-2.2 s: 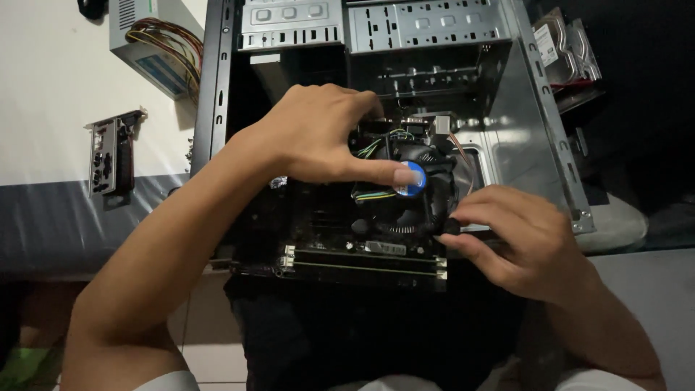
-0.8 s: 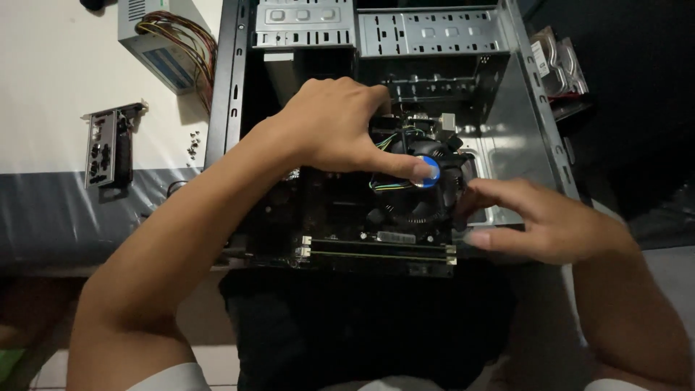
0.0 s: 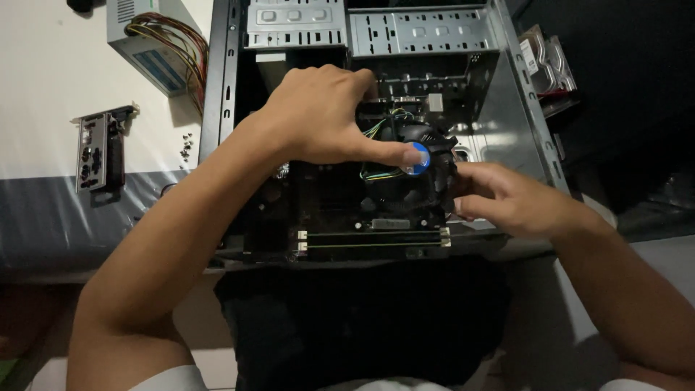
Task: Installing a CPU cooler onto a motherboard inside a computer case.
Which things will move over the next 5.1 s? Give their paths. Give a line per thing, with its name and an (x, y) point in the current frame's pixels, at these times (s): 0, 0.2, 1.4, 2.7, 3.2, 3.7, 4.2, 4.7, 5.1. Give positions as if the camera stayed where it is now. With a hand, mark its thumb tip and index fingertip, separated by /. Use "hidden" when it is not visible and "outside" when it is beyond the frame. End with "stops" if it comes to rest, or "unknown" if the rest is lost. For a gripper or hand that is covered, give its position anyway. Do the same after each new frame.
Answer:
black motherboard: (350, 187) (350, 186) (349, 187) (350, 186) (351, 180) (357, 170) (366, 181) (355, 188) (361, 173)
CPU cooler fan with blue label: (410, 165) (412, 165) (412, 162) (413, 163) (413, 153) (417, 136) (428, 153) (413, 160) (418, 151)
left hand: (415, 158)/(364, 102) (417, 158)/(364, 104) (415, 154)/(361, 108) (417, 156)/(361, 114) (416, 147)/(351, 114) (419, 133)/(349, 88) (434, 158)/(382, 74) (420, 159)/(381, 77) (419, 236)/(435, 201)
right hand: (450, 207)/(424, 197) (448, 206)/(424, 199) (460, 220)/(426, 208) (453, 208)/(439, 215) (453, 195)/(439, 201) (472, 200)/(443, 191) (475, 198)/(455, 170) (458, 209)/(437, 189) (466, 202)/(437, 169)

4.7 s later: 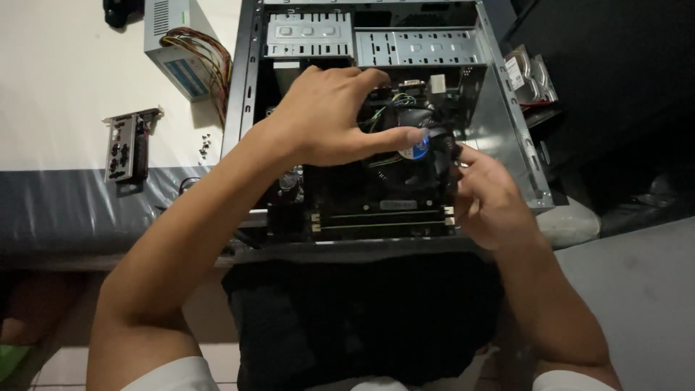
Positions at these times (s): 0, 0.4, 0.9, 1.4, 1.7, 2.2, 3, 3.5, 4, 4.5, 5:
black motherboard: (362, 169) (367, 158) (370, 161) (409, 148) (397, 97) (393, 125) (388, 125) (386, 114) (386, 113) (381, 125) (371, 141)
CPU cooler fan with blue label: (412, 146) (415, 140) (418, 144) (420, 87) (400, 43) (400, 83) (398, 86) (393, 76) (394, 78) (389, 86) (380, 92)
left hand: (416, 138)/(386, 78) (415, 200)/(428, 171) (419, 200)/(432, 181) (394, 156)/(408, 116) (364, 119)/(377, 68) (359, 135)/(377, 100) (353, 130)/(372, 96) (341, 129)/(361, 87) (339, 134)/(361, 89) (382, 154)/(364, 85) (373, 135)/(384, 117)
right hand: (450, 189)/(432, 172) (456, 183)/(432, 156) (459, 188)/(440, 156) (475, 166)/(459, 125) (424, 106)/(477, 73) (406, 132)/(417, 74) (401, 131)/(423, 87) (402, 120)/(421, 76) (398, 117)/(417, 81) (405, 114)/(411, 91) (392, 126)/(395, 112)

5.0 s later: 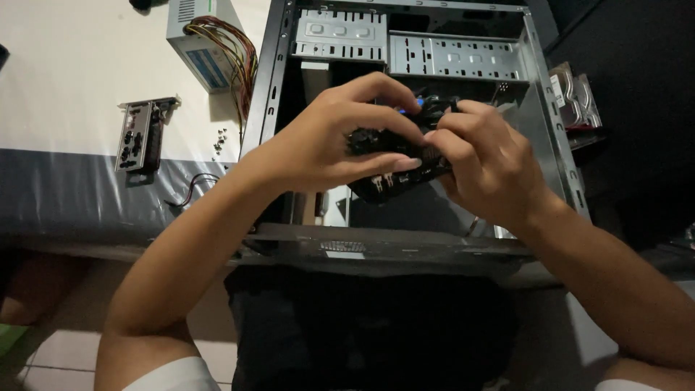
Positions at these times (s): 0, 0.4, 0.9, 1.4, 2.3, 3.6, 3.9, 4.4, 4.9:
black motherboard: (404, 168) (401, 168) (402, 180) (394, 191) (408, 154) (430, 147) (428, 140) (441, 134) (436, 136)
CPU cooler fan with blue label: (421, 115) (425, 115) (421, 122) (410, 135) (442, 109) (438, 106) (444, 104) stops
left hand: (411, 165)/(424, 145) (410, 153)/(416, 139) (402, 174)/(419, 157) (396, 174)/(414, 170) (409, 120)/(436, 124) (412, 132)/(417, 128) (427, 133)/(438, 100) (432, 129)/(441, 96) (430, 128)/(437, 103)
right hand: (427, 150)/(434, 136) (428, 150)/(432, 135) (435, 149)/(433, 150) (421, 166)/(430, 153) (439, 158)/(451, 114) (465, 122)/(448, 121) (445, 129)/(458, 111) (444, 130)/(467, 105) (435, 135)/(464, 108)

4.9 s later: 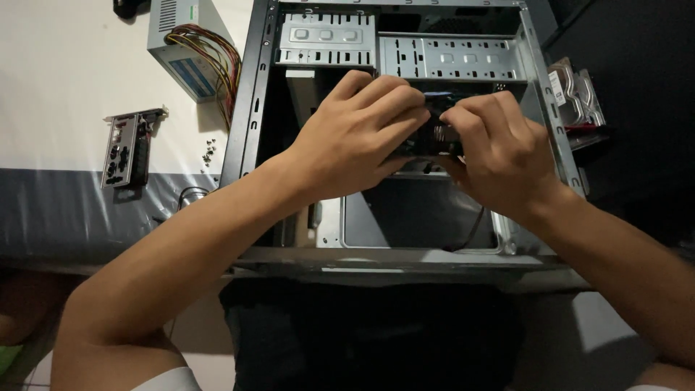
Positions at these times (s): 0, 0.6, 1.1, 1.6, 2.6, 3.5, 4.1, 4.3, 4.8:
black motherboard: (426, 147) (428, 144) (428, 145) (427, 144) (418, 150) (434, 122) (442, 119) (435, 117) (425, 133)
CPU cooler fan with blue label: (437, 113) (435, 106) (436, 111) (429, 114) (421, 122) (427, 94) (424, 85) (419, 87) (402, 102)
left hand: (418, 138)/(424, 113) (413, 126)/(421, 118) (425, 134)/(420, 119) (428, 147)/(408, 117) (397, 163)/(419, 116) (394, 136)/(404, 86) (396, 134)/(404, 83) (390, 136)/(393, 86) (402, 138)/(396, 54)
right hand: (425, 146)/(454, 116) (425, 151)/(454, 113) (421, 155)/(453, 114) (413, 148)/(446, 111) (417, 159)/(428, 118) (452, 135)/(468, 43) (459, 133)/(451, 77) (446, 136)/(450, 105) (434, 136)/(438, 91)

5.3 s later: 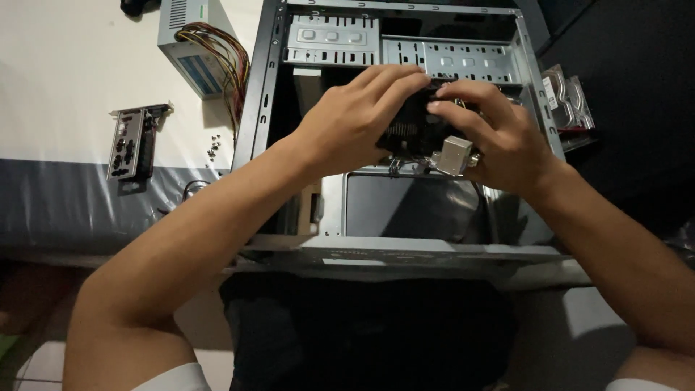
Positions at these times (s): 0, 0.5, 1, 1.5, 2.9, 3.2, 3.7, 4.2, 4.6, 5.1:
black motherboard: (427, 143) (427, 137) (420, 145) (420, 142) (422, 143) (426, 138) (436, 133) (436, 125) (433, 130) (433, 130)
CPU cooler fan with blue label: (413, 117) (407, 117) (394, 119) (393, 119) hidden (400, 116) (416, 104) (408, 104) (412, 104) (407, 108)
left hand: (411, 137)/(423, 79) (407, 158)/(427, 94) (412, 133)/(411, 123) (411, 133)/(421, 126) (415, 119)/(420, 108) (416, 116)/(407, 97) (417, 147)/(421, 68) (415, 150)/(417, 71) (411, 154)/(425, 85) (411, 153)/(412, 97)
right hand: (429, 154)/(435, 108) (430, 158)/(432, 112) (432, 160)/(420, 117) (428, 160)/(425, 115) (432, 153)/(428, 110) (435, 147)/(431, 107) (440, 147)/(452, 95) (435, 147)/(447, 96) (436, 148)/(437, 103) (435, 151)/(443, 92)

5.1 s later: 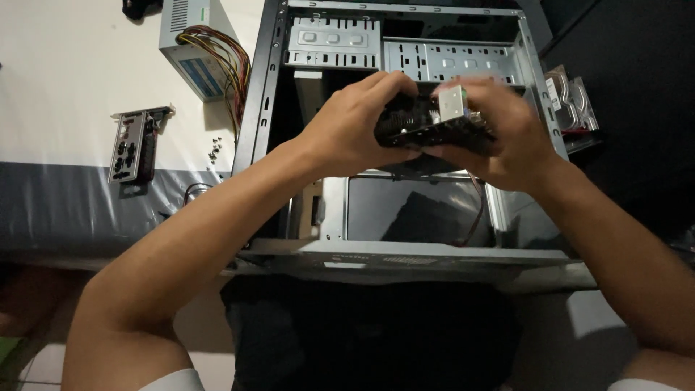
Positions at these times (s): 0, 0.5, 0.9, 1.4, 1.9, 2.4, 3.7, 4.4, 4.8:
black motherboard: (434, 133) (435, 134) (431, 132) (430, 136) (432, 139) (418, 158) stops
CPU cooler fan with blue label: (408, 111) (407, 112) (404, 117) (404, 121) (404, 120) (405, 120) (393, 131) stops
left hand: (412, 156)/(414, 99) (410, 153)/(415, 97) (412, 155)/(408, 104) (417, 159)/(405, 111) (411, 161)/(401, 112) (403, 139)/(404, 123) (407, 144)/(393, 139) (417, 130)/(396, 136) (416, 143)/(393, 137)
right hand: (436, 155)/(445, 95) (436, 149)/(448, 114) (435, 152)/(445, 115) (434, 158)/(447, 125) (434, 157)/(443, 129) (439, 162)/(442, 133) (442, 170)/(439, 135) (440, 165)/(439, 130) (439, 167)/(434, 134)

